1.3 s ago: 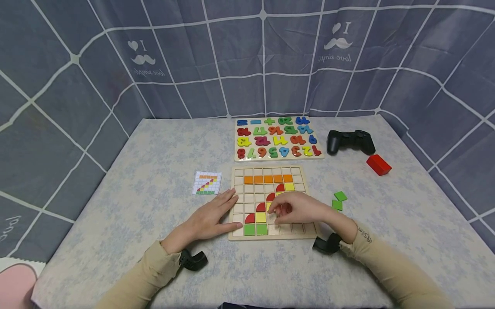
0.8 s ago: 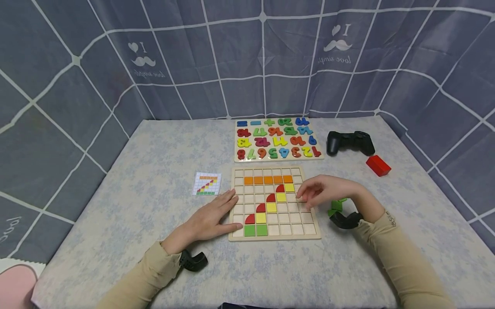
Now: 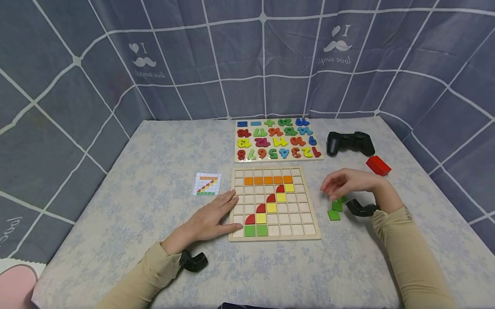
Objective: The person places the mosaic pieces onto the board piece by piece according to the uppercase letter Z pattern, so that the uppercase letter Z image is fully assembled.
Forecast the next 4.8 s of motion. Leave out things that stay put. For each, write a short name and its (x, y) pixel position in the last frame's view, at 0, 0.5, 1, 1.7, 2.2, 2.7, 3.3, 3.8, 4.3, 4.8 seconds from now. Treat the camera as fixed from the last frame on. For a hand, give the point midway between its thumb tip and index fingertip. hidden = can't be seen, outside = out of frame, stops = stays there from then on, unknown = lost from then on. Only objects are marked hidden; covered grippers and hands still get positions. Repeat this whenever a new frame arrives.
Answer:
green square mosaic tile: (341, 198) (341, 198) (339, 197) (333, 192) (308, 193) (274, 226) (273, 230) stops
right hand: (325, 195) (330, 196) (334, 196) (331, 194) (308, 197) (273, 225) (291, 214) (313, 201) (322, 198) (328, 200)

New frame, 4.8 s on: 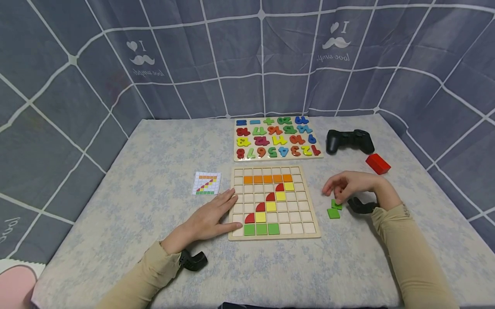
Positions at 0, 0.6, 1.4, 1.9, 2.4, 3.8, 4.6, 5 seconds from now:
green square mosaic tile: (336, 204) (336, 204) (323, 199) (320, 199) (303, 205) (285, 228) stops
green square mosaic tile: (333, 213) (333, 213) (333, 213) (333, 213) (333, 213) (333, 213) (334, 216) (327, 204)
right hand: (328, 199) (333, 202) (324, 200) (319, 201) (300, 206) (319, 210) (321, 212) (319, 200)

